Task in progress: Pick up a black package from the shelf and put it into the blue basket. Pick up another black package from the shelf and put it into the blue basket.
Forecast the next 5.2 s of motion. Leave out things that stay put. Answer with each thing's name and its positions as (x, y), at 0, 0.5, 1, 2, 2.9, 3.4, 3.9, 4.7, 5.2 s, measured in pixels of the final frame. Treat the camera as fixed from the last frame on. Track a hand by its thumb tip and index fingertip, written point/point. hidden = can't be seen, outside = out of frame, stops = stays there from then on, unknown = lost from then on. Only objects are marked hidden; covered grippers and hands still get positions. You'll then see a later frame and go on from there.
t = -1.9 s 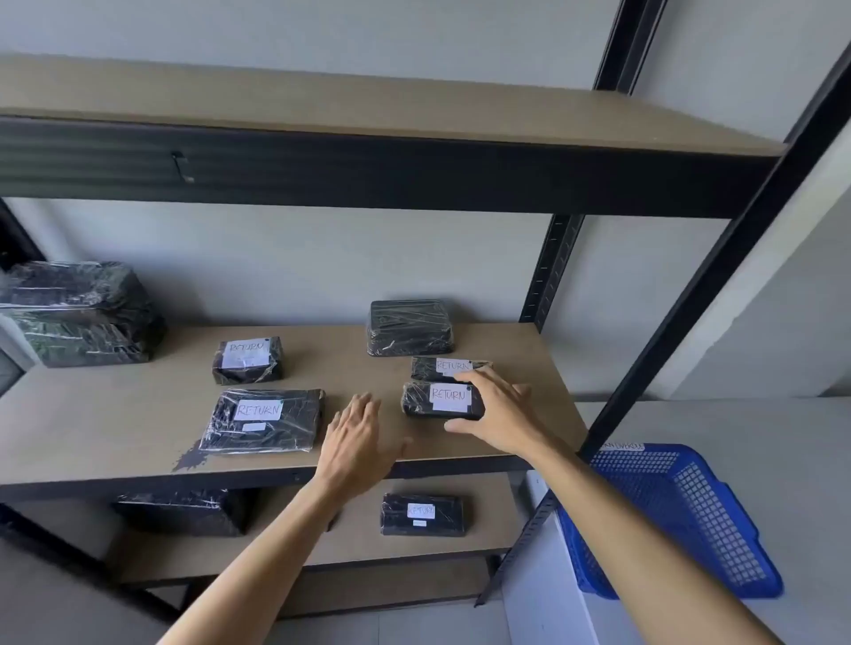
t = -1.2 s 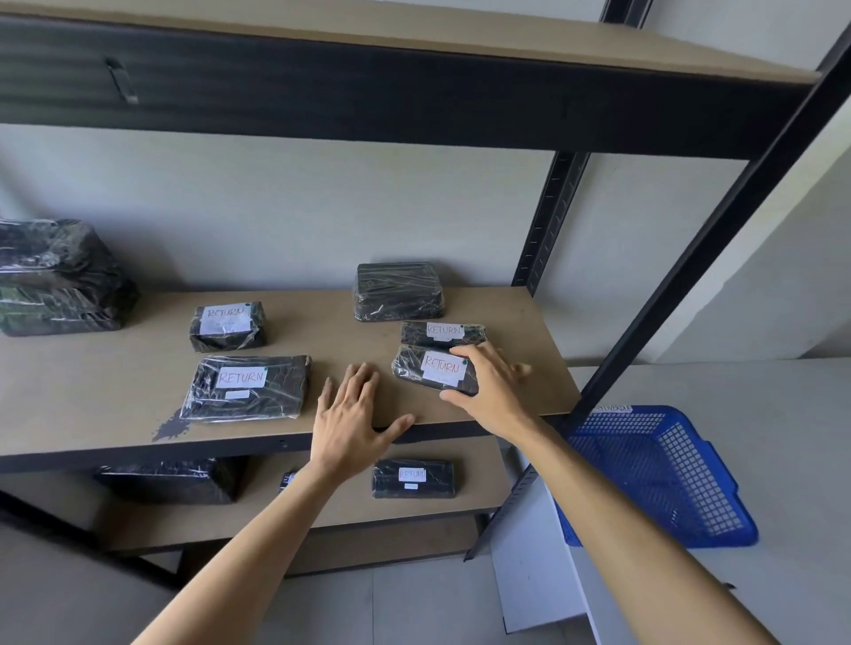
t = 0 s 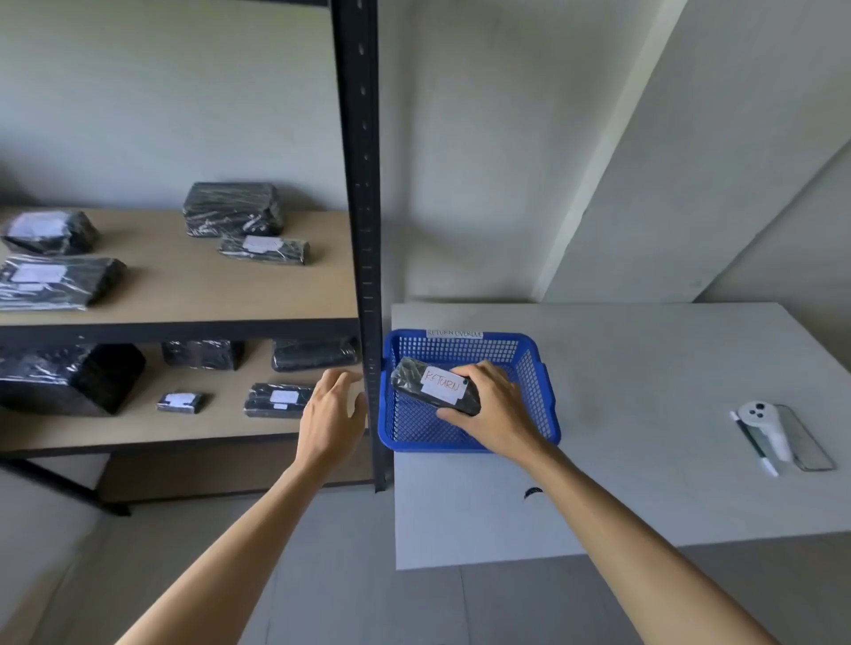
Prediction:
black wrapped oblong package with RETURN label: (435, 384) (483, 376) (486, 374) (507, 372) (512, 378) stops
slim black wrapped package with RETURN label: (265, 249) (265, 249) (265, 249) (265, 249) (265, 249) (265, 249) (257, 246) (303, 336) (431, 386)
left hand: (357, 396)/(359, 379) (411, 408)/(411, 382) (415, 406)/(407, 389) (414, 411)/(408, 391) (287, 345)/(276, 320) (160, 277)/(148, 253) (172, 285)/(167, 259) (227, 361)/(219, 340) (364, 404)/(357, 383)
right hand: (438, 413)/(453, 375) (482, 390)/(498, 376) (481, 393)/(504, 365) (493, 391)/(521, 372) (357, 345)/(364, 335) (260, 273)/(266, 251) (253, 256)/(264, 233) (291, 355)/(314, 335) (423, 402)/(444, 388)

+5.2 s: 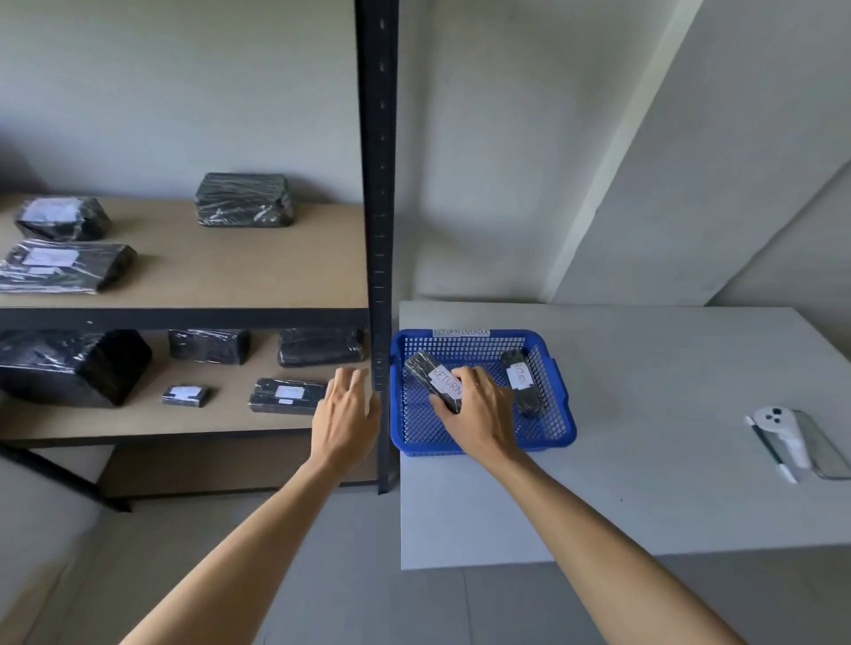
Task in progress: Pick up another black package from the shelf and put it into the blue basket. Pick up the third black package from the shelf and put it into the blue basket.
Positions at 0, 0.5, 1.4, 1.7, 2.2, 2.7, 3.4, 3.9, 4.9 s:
slim black wrapped package with RETURN label: (440, 380) (491, 378) (497, 368) (498, 378) stops
wide flat black package with two labels: (64, 266) (64, 266) (64, 266) (64, 266) (64, 266) (64, 266) (65, 267) (104, 255) (435, 376)
left hand: (373, 396)/(366, 375) (413, 398)/(406, 371) (417, 397)/(410, 370) (391, 386)/(387, 362) (242, 358)/(242, 336) outside outside outside (322, 394)/(325, 359)
right hand: (433, 396)/(454, 382) (479, 385)/(506, 372) (471, 378)/(493, 367) (442, 385)/(449, 372) (305, 368)/(312, 349) (60, 319)/(74, 299) (16, 293)/(68, 235) (52, 285)/(116, 232) (415, 415)/(462, 361)

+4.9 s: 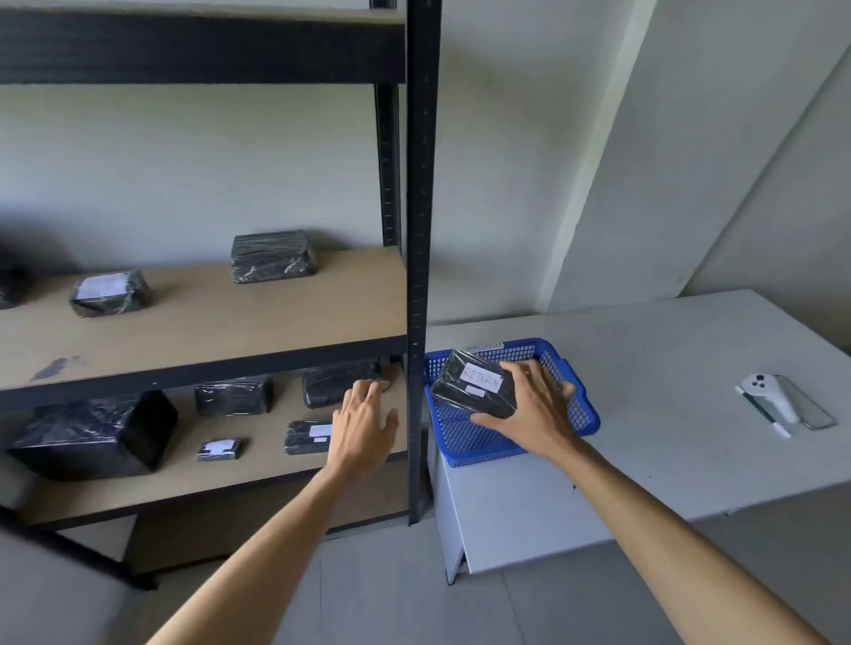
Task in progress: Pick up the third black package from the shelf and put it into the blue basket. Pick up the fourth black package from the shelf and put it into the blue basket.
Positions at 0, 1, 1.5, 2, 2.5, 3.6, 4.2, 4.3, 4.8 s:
wide flat black package with two labels: (479, 384) (467, 401) (471, 398) (489, 393) (491, 390) (488, 397) stops
left hand: (388, 413)/(384, 382) (439, 431)/(424, 390) (438, 429)/(424, 390) (443, 425)/(428, 387) (442, 426)/(427, 388) (444, 414)/(423, 387) (313, 406)/(284, 373) (272, 403)/(242, 370) (53, 371)/(23, 348)
right hand: (473, 419)/(501, 367) (462, 420)/(485, 384) (455, 418)/(492, 391) (469, 406)/(511, 387) (469, 399)/(512, 387) (483, 390)/(488, 377) (369, 377)/(371, 351) (336, 371)/(339, 345) (146, 334)/(152, 307)

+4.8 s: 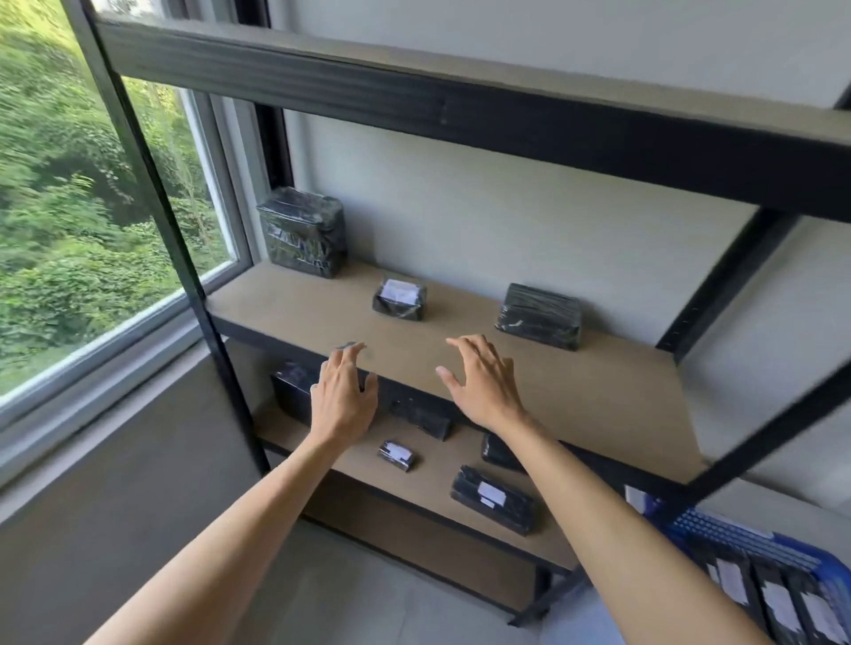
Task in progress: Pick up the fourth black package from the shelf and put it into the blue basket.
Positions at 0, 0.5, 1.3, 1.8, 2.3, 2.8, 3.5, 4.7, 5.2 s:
small boxy black package with RETURN label: (400, 299) (400, 299) (487, 344) (711, 573) (796, 611) (694, 544) (682, 537) stops
left hand: (372, 373)/(360, 342) (356, 320)/(340, 298) (433, 367)/(421, 334) (623, 569)/(609, 514) (699, 589)/(689, 543) (689, 591)/(672, 539) (666, 608)/(678, 544) (680, 603)/(674, 546) (680, 605)/(664, 565)
right hand: (442, 367)/(451, 341) (400, 313)/(420, 275) (482, 363)/(508, 342) (712, 614)/(751, 588) (793, 643)/(831, 617) (706, 574)/(714, 530) (694, 559)/(720, 547) (712, 584)/(725, 576) (747, 610)/(753, 602)

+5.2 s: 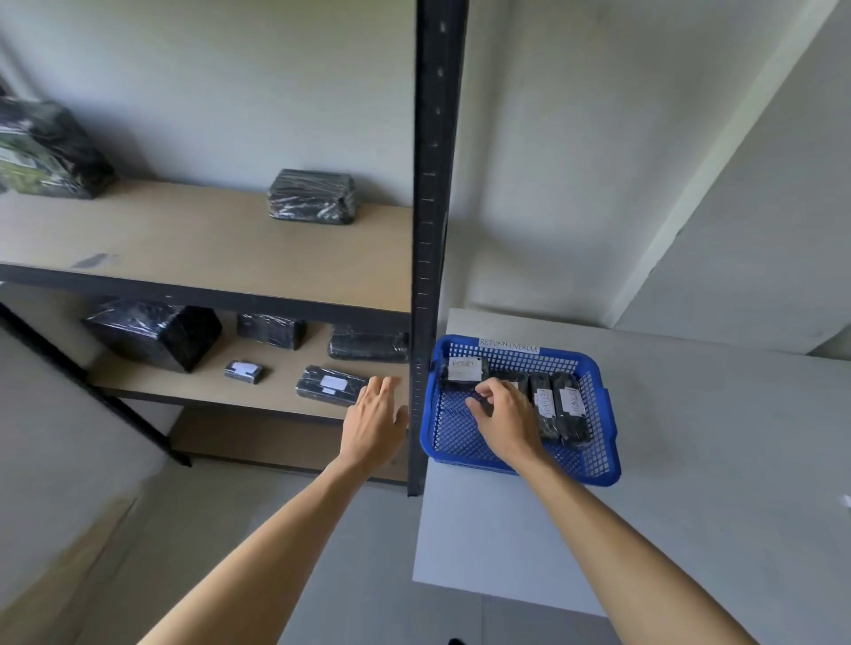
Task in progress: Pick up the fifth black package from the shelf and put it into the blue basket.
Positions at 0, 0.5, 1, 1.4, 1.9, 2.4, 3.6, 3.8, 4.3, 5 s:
flat black rectangular package with two labels: (332, 386) (332, 386) (332, 386) (332, 386) (329, 383) (308, 380) (529, 415) (533, 423) (531, 450) (533, 455)
left hand: (403, 406)/(396, 381) (248, 438)/(248, 404) (239, 419)/(238, 394) (292, 404)/(278, 378) (293, 412)/(281, 382) (260, 395)/(250, 358) (434, 423)/(429, 387) (446, 425)/(437, 391) (458, 417)/(443, 383) (457, 427)/(448, 388)
right hand: (470, 400)/(479, 394) (338, 414)/(353, 401) (301, 406)/(311, 391) (316, 403)/(333, 372) (324, 399)/(339, 371) (291, 402)/(325, 371) (528, 447)/(546, 393) (537, 451)/(543, 397) (534, 454)/(530, 421) (547, 440)/(535, 424)

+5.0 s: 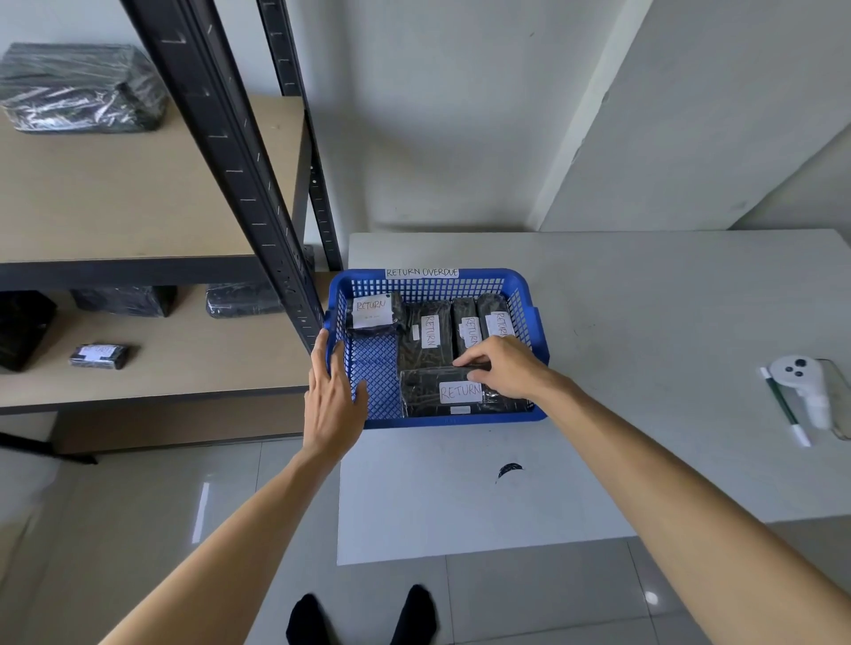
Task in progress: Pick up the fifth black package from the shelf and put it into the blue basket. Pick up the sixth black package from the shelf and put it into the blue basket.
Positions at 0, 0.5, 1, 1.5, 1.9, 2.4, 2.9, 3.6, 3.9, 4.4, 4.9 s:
tiny black package with RETURN label: (100, 355) (100, 355) (100, 355) (100, 355) (100, 355) (97, 353) (71, 356) (214, 414) (362, 367) (365, 341) (365, 345)
left hand: (363, 385)/(343, 340) (359, 377)/(333, 334) (200, 399)/(178, 365) outside outside (32, 377)/(27, 356) outside (88, 437)/(68, 378) (238, 393)/(232, 344) (317, 366)/(302, 322) (328, 366)/(319, 322)
right hand: (470, 378)/(456, 361) (440, 367)/(433, 358) (302, 386)/(292, 377) (97, 393)/(94, 382) (77, 371)/(85, 346) (90, 364)/(105, 344) (61, 371)/(82, 347) (196, 437)/(232, 402) (347, 388)/(382, 361) (370, 360)/(369, 322) (380, 368)/(374, 332)

